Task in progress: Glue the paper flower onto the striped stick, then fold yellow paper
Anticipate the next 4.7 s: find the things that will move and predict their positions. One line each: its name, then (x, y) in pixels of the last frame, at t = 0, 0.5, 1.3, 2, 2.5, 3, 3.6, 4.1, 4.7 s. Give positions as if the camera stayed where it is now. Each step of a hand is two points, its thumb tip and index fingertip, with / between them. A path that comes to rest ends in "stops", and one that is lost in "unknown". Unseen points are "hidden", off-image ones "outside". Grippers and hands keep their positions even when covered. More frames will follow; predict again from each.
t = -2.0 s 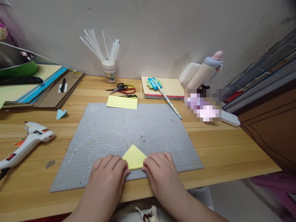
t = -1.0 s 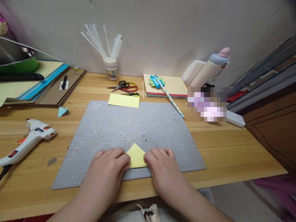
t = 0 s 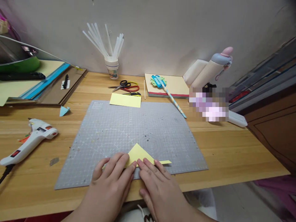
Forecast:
pleated yellow paper: (138, 156) (138, 158) (138, 158) (131, 147) (125, 150) (134, 159) stops
left hand: (128, 174)/(135, 166) (116, 183)/(125, 165) (127, 171)/(135, 165) (138, 160)/(135, 163) (137, 180)/(142, 177) (129, 169)/(131, 171) (128, 167)/(129, 169) (126, 165)/(129, 168) (127, 163)/(129, 167)
right hand: (145, 186)/(136, 170) (159, 181)/(150, 171) (163, 176)/(153, 164) (144, 171)/(139, 160) (148, 159)/(142, 157) (145, 169)/(139, 168) (139, 167)/(136, 172) (139, 163)/(136, 169) (149, 163)/(146, 169)

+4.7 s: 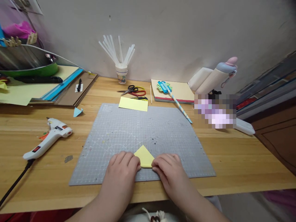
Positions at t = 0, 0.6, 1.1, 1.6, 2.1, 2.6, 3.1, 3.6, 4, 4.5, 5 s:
pleated yellow paper: (144, 158) (144, 158) (145, 159) (141, 159) (139, 157) (138, 156) (140, 157) (143, 160) (143, 160) (145, 159) (143, 160)
left hand: (137, 164)/(138, 168) (136, 163)/(138, 168) (137, 163)/(138, 168) (133, 167)/(134, 172) (127, 170)/(126, 172) (124, 166)/(125, 171) (130, 165)/(129, 170) (130, 165)/(129, 170) (133, 166)/(133, 171) (139, 163)/(140, 170) (127, 168)/(124, 170)
right hand: (158, 165)/(155, 171) (164, 183)/(155, 179) (159, 201)/(150, 205) (147, 167)/(145, 172) (138, 170)/(136, 174) (140, 169)/(135, 172) (143, 165)/(140, 171) (163, 165)/(160, 170) (164, 166)/(162, 170) (160, 164)/(158, 169) (159, 165)/(163, 169)

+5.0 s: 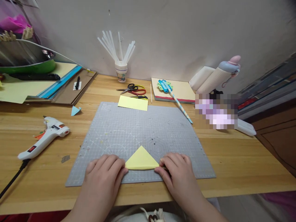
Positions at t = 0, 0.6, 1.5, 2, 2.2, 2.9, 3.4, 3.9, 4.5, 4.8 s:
pleated yellow paper: (141, 160) (143, 159) (142, 161) (142, 161) (142, 161) (141, 160) (142, 161) (141, 162) (150, 159) (137, 153)
left hand: (125, 169)/(122, 171) (133, 167)/(134, 173) (133, 169)/(134, 176) (134, 168)/(136, 175) (134, 168)/(137, 171) (134, 189)/(142, 178) (125, 190)/(139, 172) (113, 194)/(127, 175) (141, 167)/(141, 171) (148, 163)/(146, 157)
right hand: (158, 166)/(162, 170) (155, 163)/(159, 165) (157, 190)/(143, 179) (160, 186)/(143, 175) (161, 184)/(143, 174) (152, 190)/(139, 170) (168, 186)/(157, 169) (174, 185)/(164, 169) (192, 180)/(197, 173) (161, 180)/(157, 170)

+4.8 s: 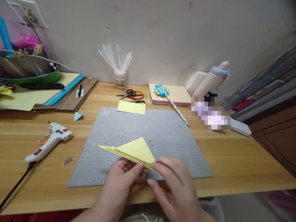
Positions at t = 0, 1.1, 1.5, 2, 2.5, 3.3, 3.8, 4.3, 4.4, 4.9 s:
pleated yellow paper: (135, 153) (140, 164) (140, 162) (140, 160) (141, 161) (142, 163) (141, 161) (139, 161) stops
left hand: (145, 162)/(144, 157) (133, 172)/(136, 174) (134, 173)/(138, 175) (133, 173)/(138, 172) (134, 167)/(136, 172) (135, 168)/(135, 173) (136, 167)/(136, 173) (128, 169)/(127, 171) (128, 169)/(128, 172) (126, 167)/(128, 172)
right hand: (157, 177)/(153, 167) (149, 174)/(145, 176) (147, 171)/(143, 177) (148, 171)/(143, 174) (149, 167)/(147, 173) (159, 168)/(154, 173) (150, 172)/(146, 174) (145, 168)/(143, 174) (144, 168)/(142, 174) (143, 170)/(141, 174)

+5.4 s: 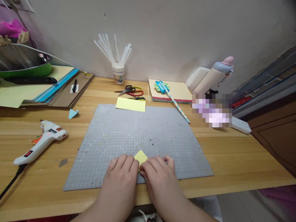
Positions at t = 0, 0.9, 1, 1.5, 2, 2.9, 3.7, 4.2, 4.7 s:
pleated yellow paper: (141, 159) (143, 163) (143, 167) (139, 169) (141, 172) (142, 169) (140, 166) stops
left hand: (128, 174)/(136, 176) (135, 169)/(140, 174) (135, 171)/(140, 178) (125, 178)/(128, 178) (128, 178)/(128, 185) (136, 177)/(140, 182) (131, 189)/(140, 175) (118, 189)/(129, 174) unknown
right hand: (146, 168)/(143, 175) (161, 169)/(156, 176) (161, 172)/(156, 178) (159, 172)/(158, 176) (160, 173)/(157, 179) (159, 172)/(156, 178) (149, 187)/(141, 175) (163, 185)/(149, 173) (174, 185)/(162, 174)

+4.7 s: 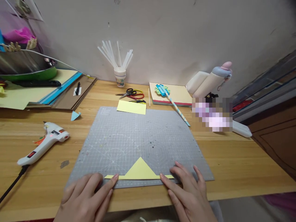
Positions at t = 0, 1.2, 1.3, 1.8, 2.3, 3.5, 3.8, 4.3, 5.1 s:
pleated yellow paper: (140, 171) (137, 160) (140, 160) (143, 167) (142, 164) (142, 167) stops
right hand: (174, 189)/(162, 177) (161, 172)/(153, 168) (161, 170)/(155, 170) (154, 176)/(149, 177) (151, 172)/(146, 178) (155, 172)/(150, 179) (159, 172)/(157, 178) (160, 170)/(157, 177) (153, 176)/(151, 178)

